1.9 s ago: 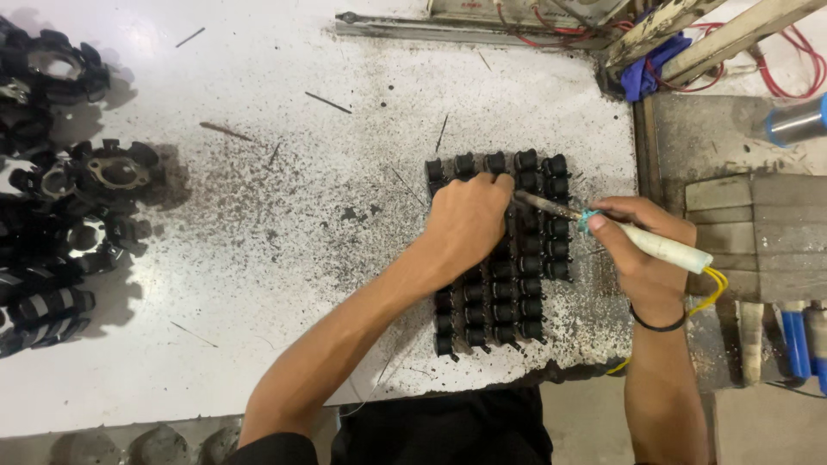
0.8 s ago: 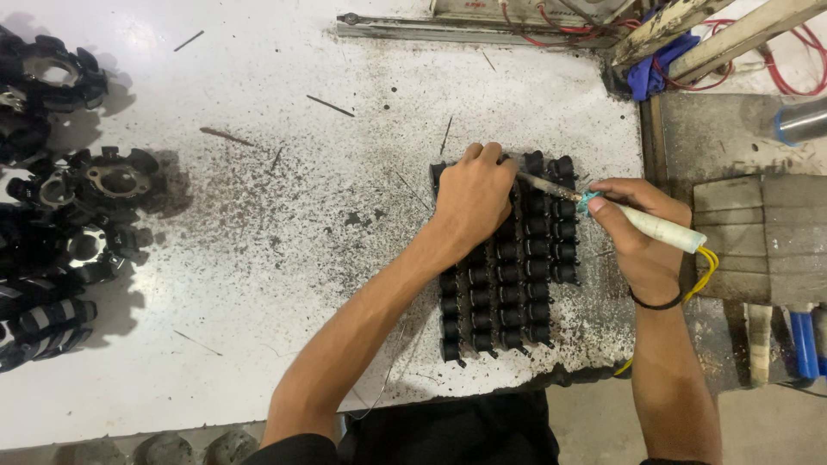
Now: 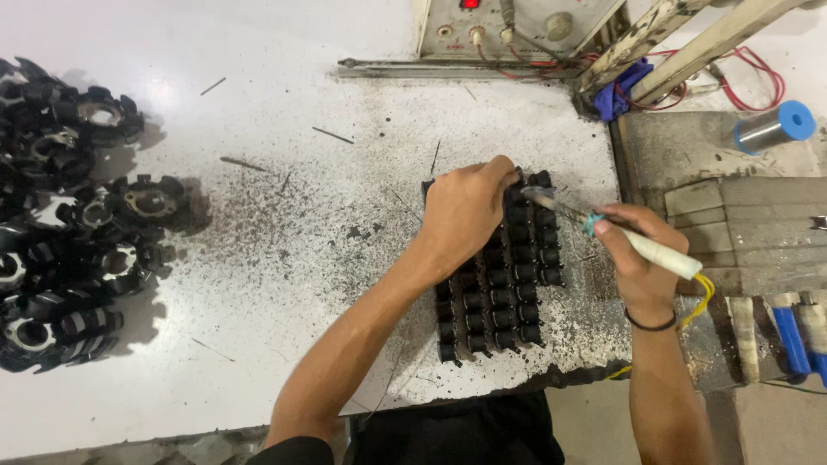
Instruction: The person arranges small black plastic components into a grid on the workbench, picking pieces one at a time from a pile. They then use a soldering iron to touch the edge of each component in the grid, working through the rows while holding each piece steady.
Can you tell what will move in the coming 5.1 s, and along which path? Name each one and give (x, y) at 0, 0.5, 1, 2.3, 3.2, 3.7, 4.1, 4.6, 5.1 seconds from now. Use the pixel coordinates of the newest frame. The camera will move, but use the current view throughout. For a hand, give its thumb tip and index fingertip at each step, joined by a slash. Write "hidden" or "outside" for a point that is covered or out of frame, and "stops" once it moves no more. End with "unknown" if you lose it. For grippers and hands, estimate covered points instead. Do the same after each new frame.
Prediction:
white soldering iron with teal collar and yellow cord: (620, 236) (728, 407) (731, 335) (719, 334) stops
soldering iron with cream taped handle: (742, 316) (742, 316) (742, 316) (750, 314) (557, 301) (596, 402) (585, 437) (586, 443) (603, 416)
thin solder wire: hidden hidden hidden hidden hidden (475, 373) (476, 335) (481, 341) (475, 309)
left hand: (506, 179)/(504, 176) (568, 313)/(600, 323) (581, 445)/(592, 449) (595, 443)/(597, 439) (600, 364)/(611, 359) (488, 373)/(508, 365) (456, 352)/(468, 330) (466, 364)/(473, 339) (445, 327)/(458, 299)
right hand: (600, 223)/(603, 208) (811, 426)/(790, 397) (800, 383)/(815, 370) outside (556, 421)/(562, 408) (611, 414)/(596, 379) (571, 421)/(580, 400) (559, 413)/(569, 392) (587, 391)/(589, 376)

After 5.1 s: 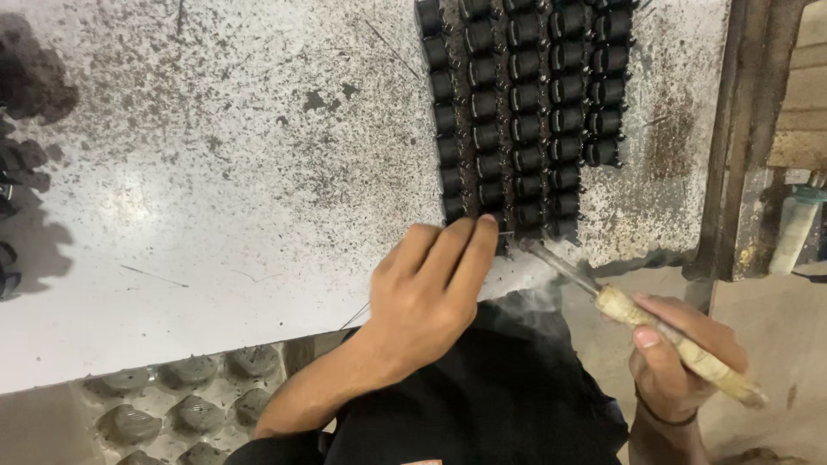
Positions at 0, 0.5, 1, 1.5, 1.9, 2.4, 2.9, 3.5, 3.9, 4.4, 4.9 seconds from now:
soldering iron with cream taped handle: (633, 316) (613, 309) (636, 282) (615, 279) (638, 257) (620, 247) (611, 256) (601, 259) (628, 224) (601, 224) (634, 190)
thin solder wire: (505, 234) (499, 228) (500, 204) (498, 201) (503, 201) (501, 173) (499, 174) hidden hidden hidden hidden
left hand: (459, 257)/(479, 221) (482, 260)/(491, 231) (457, 236)/(471, 198) (481, 243)/(488, 209) (466, 238)/(481, 210) (469, 197)/(483, 170) (470, 196)/(478, 173) (481, 205)/(490, 186) (462, 146)/(482, 100) (476, 181)/(485, 160) (453, 123)/(475, 87)
right hand: (647, 328)/(648, 302) (607, 310)/(622, 287) (643, 286)/(644, 256) (610, 282)/(625, 257) (643, 259)/(645, 227) (623, 256)/(633, 231) (608, 261)/(627, 234) (596, 266)/(614, 231) (638, 232)/(668, 203) (589, 223)/(607, 193) (645, 199)/(692, 172)

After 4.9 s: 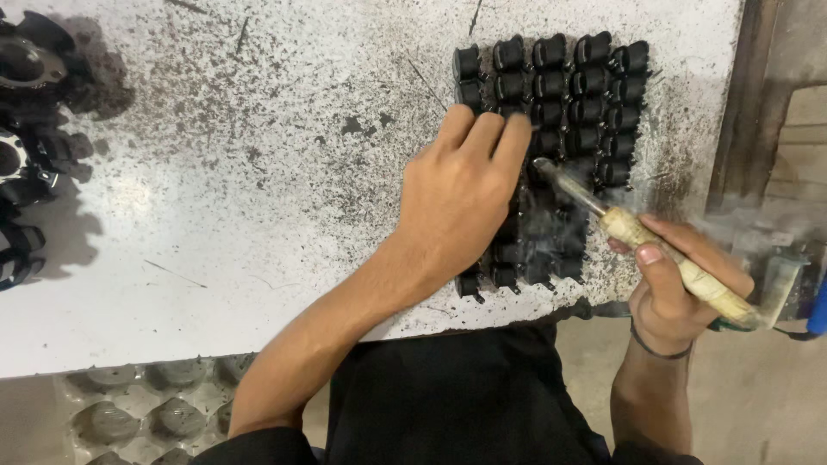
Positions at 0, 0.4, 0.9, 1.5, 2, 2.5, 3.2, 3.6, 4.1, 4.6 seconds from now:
soldering iron with cream taped handle: (642, 239) (628, 230) (657, 216) (636, 198) (672, 194) (657, 158) (644, 153) (669, 134) (651, 120) (670, 119)
left hand: (490, 164)/(515, 136) (491, 189)/(501, 172) (487, 187)/(509, 163) (501, 151)/(505, 141) (492, 171)/(514, 141) (498, 88)/(517, 71) (497, 116)/(514, 96) (535, 19)/outside (496, 85)/(506, 70) (512, 59)/(513, 52)
right hand: (652, 248)/(696, 228) (630, 228)/(652, 212) (677, 210)/(670, 193) (638, 196)/(639, 182) (677, 185)/(674, 162) (662, 159)/(660, 137) (634, 154)/(650, 132) (675, 137)/(676, 112) (657, 120)/(659, 93) (676, 120)/(681, 90)

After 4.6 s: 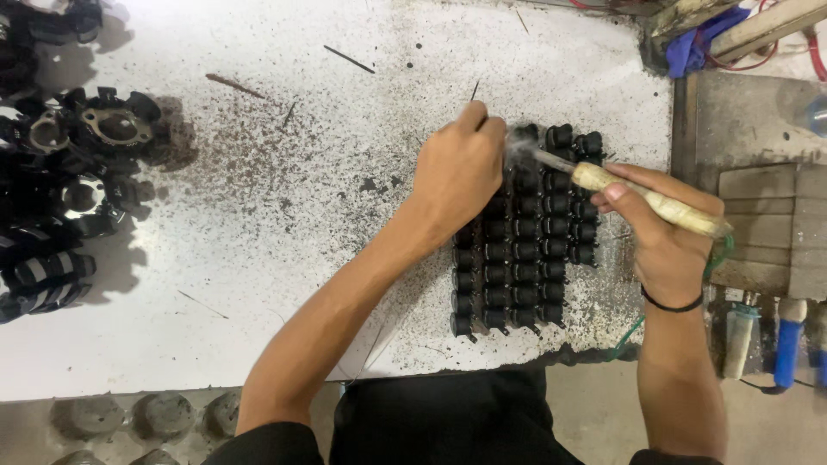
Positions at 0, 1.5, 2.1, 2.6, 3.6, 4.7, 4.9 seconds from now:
soldering iron with cream taped handle: (612, 187) (572, 220) (557, 199) (552, 190) (560, 223) (581, 240) (567, 256)
left hand: (496, 142)/(497, 137) (436, 181)/(444, 160) (445, 174)/(450, 162) (450, 177)/(458, 163) (448, 192)/(455, 181) (436, 197)/(435, 191) (443, 214)/(453, 199)
right hand: (616, 188)/(617, 167) (573, 217)/(578, 198) (557, 204)/(560, 186) (552, 193)/(557, 171) (559, 225)/(564, 208) (577, 241)/(582, 219) (568, 261)/(574, 242)

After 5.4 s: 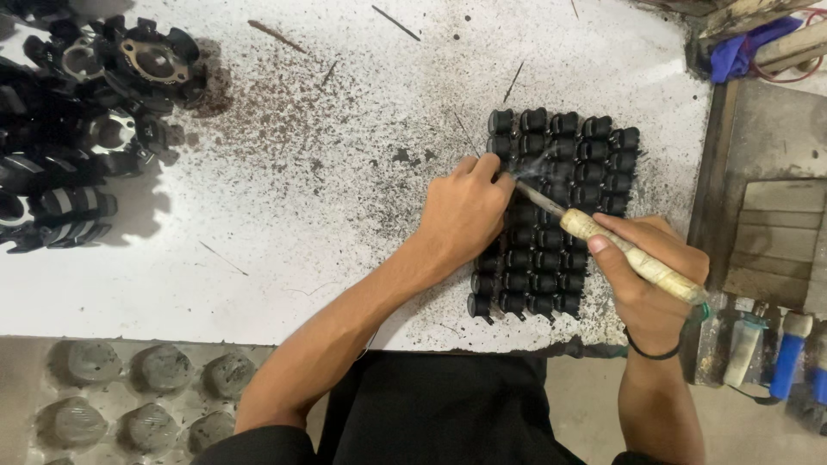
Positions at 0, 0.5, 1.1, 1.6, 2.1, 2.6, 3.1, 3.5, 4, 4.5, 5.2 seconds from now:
soldering iron with cream taped handle: (596, 235) (624, 243) (589, 265) (589, 269) (587, 299) (579, 298) (590, 323) (579, 323) (571, 327) (581, 353) (567, 353)
thin solder wire: (507, 177) (507, 177) hidden hidden (501, 228) (498, 236) (494, 245) (503, 249) (500, 261) (497, 273) (492, 284)
left hand: (492, 200)/(495, 189) (489, 192)/(492, 180) (484, 222)/(493, 210) (495, 212)/(496, 206) (479, 234)/(488, 224) (491, 243)/(495, 233) (476, 256)/(483, 242) (483, 263)/(494, 250) (494, 261)/(500, 250) (478, 285)/(489, 269) (488, 285)/(497, 274)
right hand: (595, 236)/(605, 216) (622, 246)/(625, 231) (587, 267)/(597, 250) (588, 272)/(603, 250) (589, 306)/(601, 285) (570, 296)/(586, 275) (594, 326)/(604, 304) (575, 325)/(589, 304) (562, 327)/(580, 309) (581, 358)/(593, 336) (560, 351)/(576, 334)

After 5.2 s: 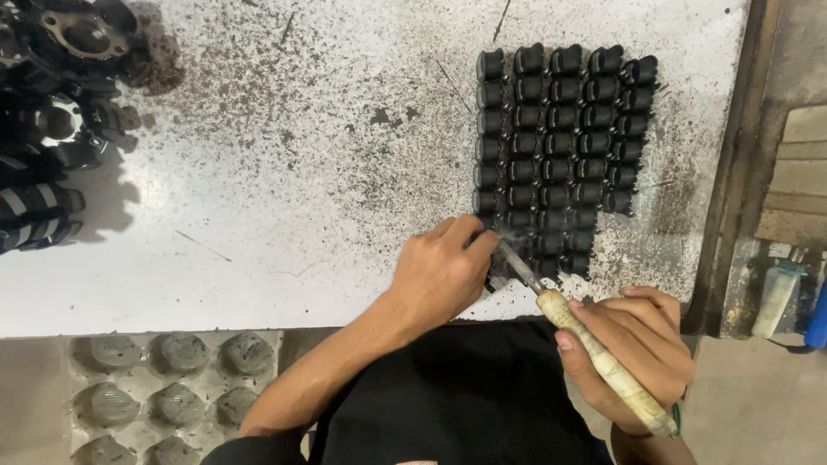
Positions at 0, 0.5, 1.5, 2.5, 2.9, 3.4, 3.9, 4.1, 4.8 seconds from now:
soldering iron with cream taped handle: (569, 325) (585, 348) (579, 348) (575, 371) (616, 370) (594, 353) (581, 359) (583, 350) (579, 346)
thin solder wire: (485, 254) (482, 262) (498, 266) hidden hidden hidden hidden hidden hidden
left hand: (482, 255)/(490, 242) (464, 278)/(476, 255) (486, 273)/(493, 258) (476, 309)/(488, 289) (487, 318)/(504, 306) (488, 299)/(505, 279) (495, 296)/(505, 282) (493, 302)/(506, 279) (485, 299)/(499, 275)
right hand: (561, 323)/(578, 304) (583, 355)/(596, 329) (574, 350)/(588, 327) (567, 369)/(582, 350) (621, 377)/(625, 353) (597, 366)/(598, 335) (582, 373)/(586, 342) (592, 367)/(586, 335) (591, 362)/(585, 333)

